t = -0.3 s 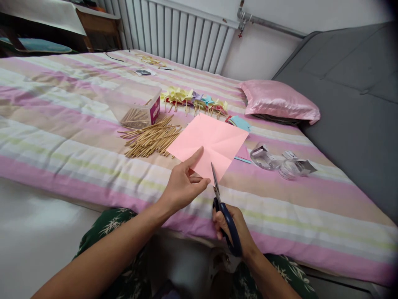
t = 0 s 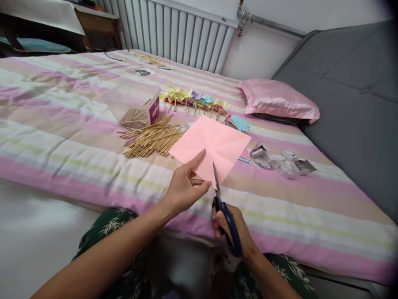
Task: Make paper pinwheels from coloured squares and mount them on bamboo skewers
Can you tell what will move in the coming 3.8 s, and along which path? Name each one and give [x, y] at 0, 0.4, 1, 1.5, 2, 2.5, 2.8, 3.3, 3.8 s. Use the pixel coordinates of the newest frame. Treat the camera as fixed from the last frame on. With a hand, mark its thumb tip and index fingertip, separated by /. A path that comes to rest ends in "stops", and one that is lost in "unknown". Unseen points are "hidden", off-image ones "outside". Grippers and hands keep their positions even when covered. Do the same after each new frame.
pink paper square (pinwheel): [211, 149] [210, 149] [194, 141] [203, 156] [209, 163] [213, 187] [220, 176] [218, 188] [216, 186]
dark-handled scissors: [221, 206] [221, 205] [257, 184] [288, 191] [312, 194] [320, 202] stops
left hand: [213, 182]/[203, 149] [213, 183]/[204, 150] [193, 159]/[188, 142] [197, 164]/[198, 157] [197, 171]/[205, 164] [197, 182]/[208, 179] [203, 165]/[199, 147] [212, 178]/[211, 187] [210, 176]/[211, 180]
right hand: [214, 210]/[215, 223] [212, 209]/[218, 225] [247, 188]/[253, 198] [285, 194]/[290, 203] [307, 193]/[314, 191] [232, 202]/[220, 199] [235, 192]/[231, 190] [231, 198]/[228, 202] [232, 208]/[229, 203]

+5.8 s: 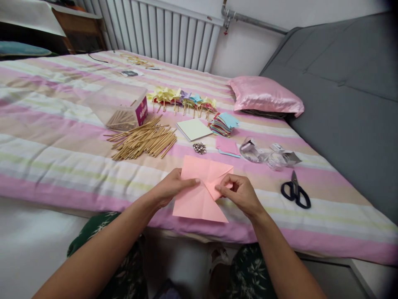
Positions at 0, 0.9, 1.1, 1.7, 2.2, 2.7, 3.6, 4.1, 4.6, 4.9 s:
pink paper square (pinwheel): [202, 188] [202, 189] [202, 189] [204, 190] [203, 180] [205, 184] [213, 191] [208, 206] [207, 201] [207, 201]
left hand: [202, 181]/[204, 180] [201, 179]/[204, 182] [203, 181]/[205, 180] [208, 187]/[205, 178] [203, 178]/[198, 172] [207, 180]/[200, 174] [201, 172]/[206, 176] [208, 204]/[206, 199] [209, 201]/[202, 196] [208, 199]/[204, 192]
right hand: [216, 186]/[221, 192] [216, 189]/[224, 195] [215, 189]/[223, 194] [216, 189]/[224, 194] [214, 181]/[229, 158] [212, 182]/[215, 172] [219, 190]/[216, 176] [212, 202]/[207, 187] stops

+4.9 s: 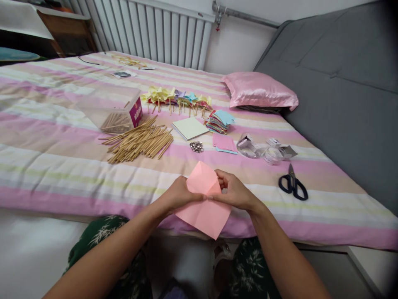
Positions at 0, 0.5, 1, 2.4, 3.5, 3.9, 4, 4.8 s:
pink paper square (pinwheel): [205, 199] [205, 198] [202, 195] [198, 183] [200, 182] [201, 182] [201, 182] [201, 177]
left hand: [206, 197]/[202, 190] [206, 197]/[201, 192] [203, 191]/[200, 185] [200, 182]/[195, 178] [202, 185]/[191, 183] [205, 183]/[194, 184] [205, 183]/[195, 185] [201, 175]/[198, 172]
right hand: [209, 200]/[207, 184] [212, 188]/[210, 178] [218, 176]/[218, 168] [206, 182]/[208, 187] [204, 182]/[209, 190] [205, 182]/[215, 188] [205, 182]/[217, 188] [211, 176]/[223, 159]

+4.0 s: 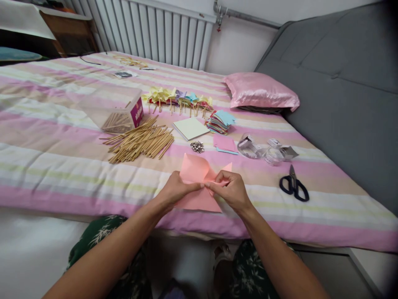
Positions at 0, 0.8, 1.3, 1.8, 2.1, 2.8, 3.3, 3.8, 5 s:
pink paper square (pinwheel): [202, 183] [202, 177] [208, 186] [208, 187] [208, 187] [190, 171] [190, 172] [194, 172] [191, 171]
left hand: [206, 184]/[196, 185] [202, 175]/[199, 172] [211, 185]/[208, 180] [208, 184]/[205, 178] [210, 186]/[206, 180] [190, 166]/[185, 163] [191, 167]/[187, 164] [194, 170]/[190, 169] [190, 168]/[186, 168]
right hand: [206, 183]/[218, 188] [212, 176]/[224, 160] [211, 179]/[224, 189] [213, 184]/[219, 188] [211, 185]/[218, 188] [221, 176]/[226, 164] [200, 195]/[191, 187] [198, 189]/[195, 188] [197, 189]/[194, 188]

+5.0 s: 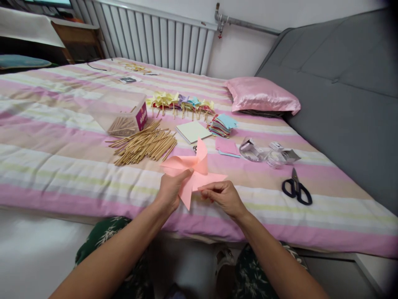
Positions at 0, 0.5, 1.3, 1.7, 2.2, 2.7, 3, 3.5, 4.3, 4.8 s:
pink paper square (pinwheel): [195, 174] [199, 175] [203, 174] [201, 173] [207, 179] [211, 187] [211, 187] [212, 210] [216, 189] [214, 118]
left hand: [195, 170]/[190, 171] [199, 175]/[193, 178] [204, 177]/[201, 179] [201, 174]/[195, 175] [207, 182]/[201, 184] [213, 187]/[206, 185] [207, 179]/[204, 177] [207, 210]/[196, 206] [213, 189]/[202, 187] [213, 119]/[208, 121]
right hand: [201, 191]/[198, 190] [207, 180]/[207, 185] [207, 180]/[206, 184] [206, 182]/[211, 185] [214, 185]/[214, 173] [214, 189]/[221, 194] [216, 188]/[216, 188] [219, 209]/[230, 203] [219, 189]/[227, 191] [247, 108]/[247, 103]

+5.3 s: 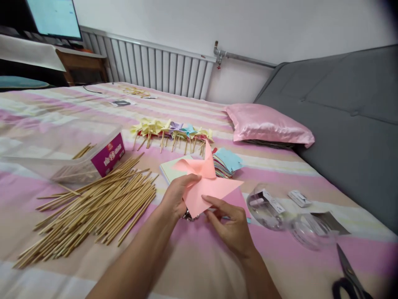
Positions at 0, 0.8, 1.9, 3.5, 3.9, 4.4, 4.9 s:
pink paper square (pinwheel): [204, 180] [217, 182] [227, 187] hidden [198, 170] [198, 172] [202, 174]
left hand: [203, 177]/[203, 176] [219, 187]/[215, 192] [221, 191]/[209, 203] unknown
right hand: [208, 212]/[201, 197] [223, 196]/[219, 201] [224, 192]/[221, 194] [202, 219]/[196, 210] [200, 217]/[195, 213] [202, 211]/[201, 209] [203, 217]/[202, 213]

